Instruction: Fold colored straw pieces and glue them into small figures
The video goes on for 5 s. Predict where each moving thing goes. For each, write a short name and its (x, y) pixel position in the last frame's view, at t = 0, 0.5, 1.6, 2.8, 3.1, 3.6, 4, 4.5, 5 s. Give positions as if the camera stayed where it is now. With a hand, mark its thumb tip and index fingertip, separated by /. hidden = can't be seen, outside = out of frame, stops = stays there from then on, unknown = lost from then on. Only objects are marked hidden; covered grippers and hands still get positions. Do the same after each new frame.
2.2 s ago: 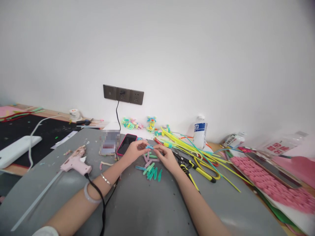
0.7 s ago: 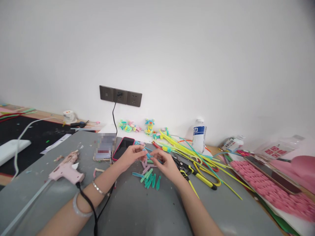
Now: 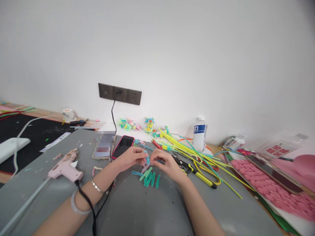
short folded light blue piece: (148, 159) (149, 162) (156, 148) (159, 150) (159, 154) (159, 152) (159, 151) (158, 150) (156, 151)
left hand: (150, 155)/(145, 159) (151, 157)/(147, 162) (149, 155)/(147, 155) (150, 157)/(146, 162) (151, 162)/(147, 168) (150, 158)/(150, 159) (148, 157)/(150, 158) (147, 155)/(149, 159) (152, 156)/(149, 160)
right hand: (151, 161)/(150, 164) (150, 164)/(150, 167) (155, 153)/(156, 154) (153, 153)/(154, 153) (153, 157)/(156, 157) (153, 152)/(157, 153) (153, 151)/(158, 152) (155, 150)/(156, 149) (152, 154)/(153, 152)

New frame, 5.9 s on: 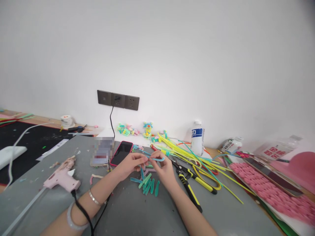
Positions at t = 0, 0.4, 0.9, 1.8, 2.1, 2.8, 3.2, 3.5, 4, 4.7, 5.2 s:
short folded light blue piece: (154, 159) (154, 160) (153, 162) (150, 171) (150, 170) (152, 163) (152, 163) (153, 162) (150, 164) (149, 164) (147, 167)
left hand: (150, 158)/(148, 165) (149, 158)/(146, 162) (149, 158)/(145, 165) (154, 184)/(150, 187) (154, 183)/(150, 186) (153, 167)/(153, 176) (154, 166)/(147, 177) (152, 165)/(147, 176) (152, 161)/(155, 172) (153, 165)/(153, 172) (152, 163)/(152, 170)
right hand: (150, 158)/(152, 161) (149, 159)/(150, 162) (149, 162)/(151, 163) (151, 179)/(152, 174) (152, 178)/(146, 171) (151, 168)/(153, 163) (153, 161)/(152, 162) (155, 160)/(153, 159) (153, 159)/(153, 160) (151, 161)/(150, 161) (151, 162)/(150, 162)

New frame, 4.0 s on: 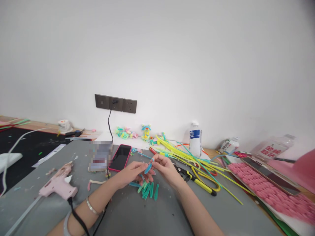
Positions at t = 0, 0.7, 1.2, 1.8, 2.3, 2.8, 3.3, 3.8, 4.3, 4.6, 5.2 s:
left hand: (150, 164)/(154, 176) (151, 169)/(152, 175) (151, 166)/(151, 174) (151, 168)/(143, 173) (151, 169)/(147, 174) (149, 165)/(145, 169) (149, 164)/(145, 168) (149, 165)/(145, 169) (149, 166)/(145, 171) stops
right hand: (152, 162)/(152, 163) (149, 164)/(148, 165) (149, 165)/(148, 166) (147, 165)/(148, 167) (149, 167)/(148, 168) (150, 162)/(151, 165) (147, 165)/(150, 170) (148, 167)/(150, 172) (148, 168)/(150, 173) (148, 169)/(150, 174) (148, 168)/(147, 173)

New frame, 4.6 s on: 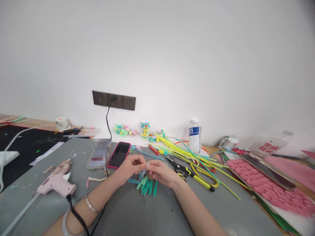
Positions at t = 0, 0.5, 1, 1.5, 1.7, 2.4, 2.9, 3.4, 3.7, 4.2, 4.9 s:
short folded light blue piece: (147, 167) (147, 170) (149, 170) (149, 177) (149, 175) (155, 162) (151, 162) (149, 161) (148, 162) stops
short folded blue piece: (140, 176) (140, 176) (140, 176) (140, 176) (140, 176) (140, 176) (144, 164) (147, 162) (145, 163) (145, 166) (146, 167)
left hand: (149, 165)/(144, 169) (149, 164)/(145, 170) (149, 164)/(145, 168) (149, 171)/(146, 172) (149, 168)/(145, 171) (145, 164)/(141, 171) (146, 165)/(142, 166) (148, 162)/(147, 163) stops
right hand: (147, 166)/(149, 171) (147, 165)/(146, 170) (146, 165)/(147, 170) (148, 175)/(145, 177) (148, 171)/(146, 174) (153, 157)/(157, 161) (150, 158)/(153, 162) (149, 159)/(152, 163) (148, 160)/(150, 164) (148, 162)/(149, 166) (147, 162)/(148, 166)

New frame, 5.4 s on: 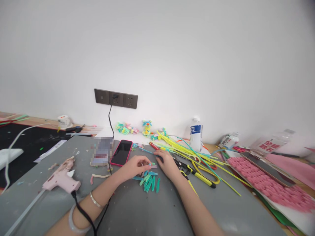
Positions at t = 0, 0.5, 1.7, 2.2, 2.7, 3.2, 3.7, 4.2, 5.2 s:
long light blue straw: (149, 151) (155, 152) (168, 146) (166, 150) (163, 158) (163, 150) (164, 152) (163, 154) (165, 155)
left hand: (153, 167)/(151, 168) (151, 173)/(153, 169) (146, 156)/(146, 156) (147, 157)/(146, 157) (146, 154)/(147, 155) (147, 156)/(147, 155) (149, 158)/(148, 157) (148, 156)/(147, 156) (147, 153)/(147, 156)
right hand: (158, 157)/(153, 154) (162, 159)/(156, 155) (161, 147)/(161, 150) (164, 145)/(161, 155) (160, 147)/(158, 139) (169, 144)/(158, 144) (155, 151)/(157, 155) (153, 152)/(158, 158) (154, 154)/(157, 157)

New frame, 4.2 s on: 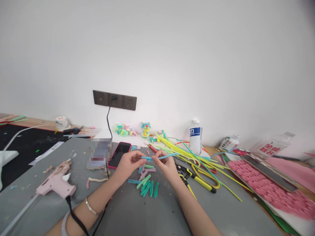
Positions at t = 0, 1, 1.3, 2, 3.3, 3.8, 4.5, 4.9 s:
short folded light blue piece: (147, 159) (148, 159) (147, 159) (149, 164) (145, 156) (145, 156) (149, 173) (150, 162)
left hand: (147, 159)/(146, 159) (145, 157)/(145, 159) (145, 155)/(144, 159) (147, 159)/(146, 162) (149, 161)/(146, 169) (150, 161)/(143, 168) (150, 179)/(142, 182) (150, 165)/(147, 176)
right hand: (152, 155)/(157, 161) (152, 157)/(155, 160) (151, 162)/(153, 162) (153, 165)/(153, 167) (148, 163)/(150, 164) (150, 162)/(151, 162) (151, 166)/(151, 166) (154, 157)/(155, 157)

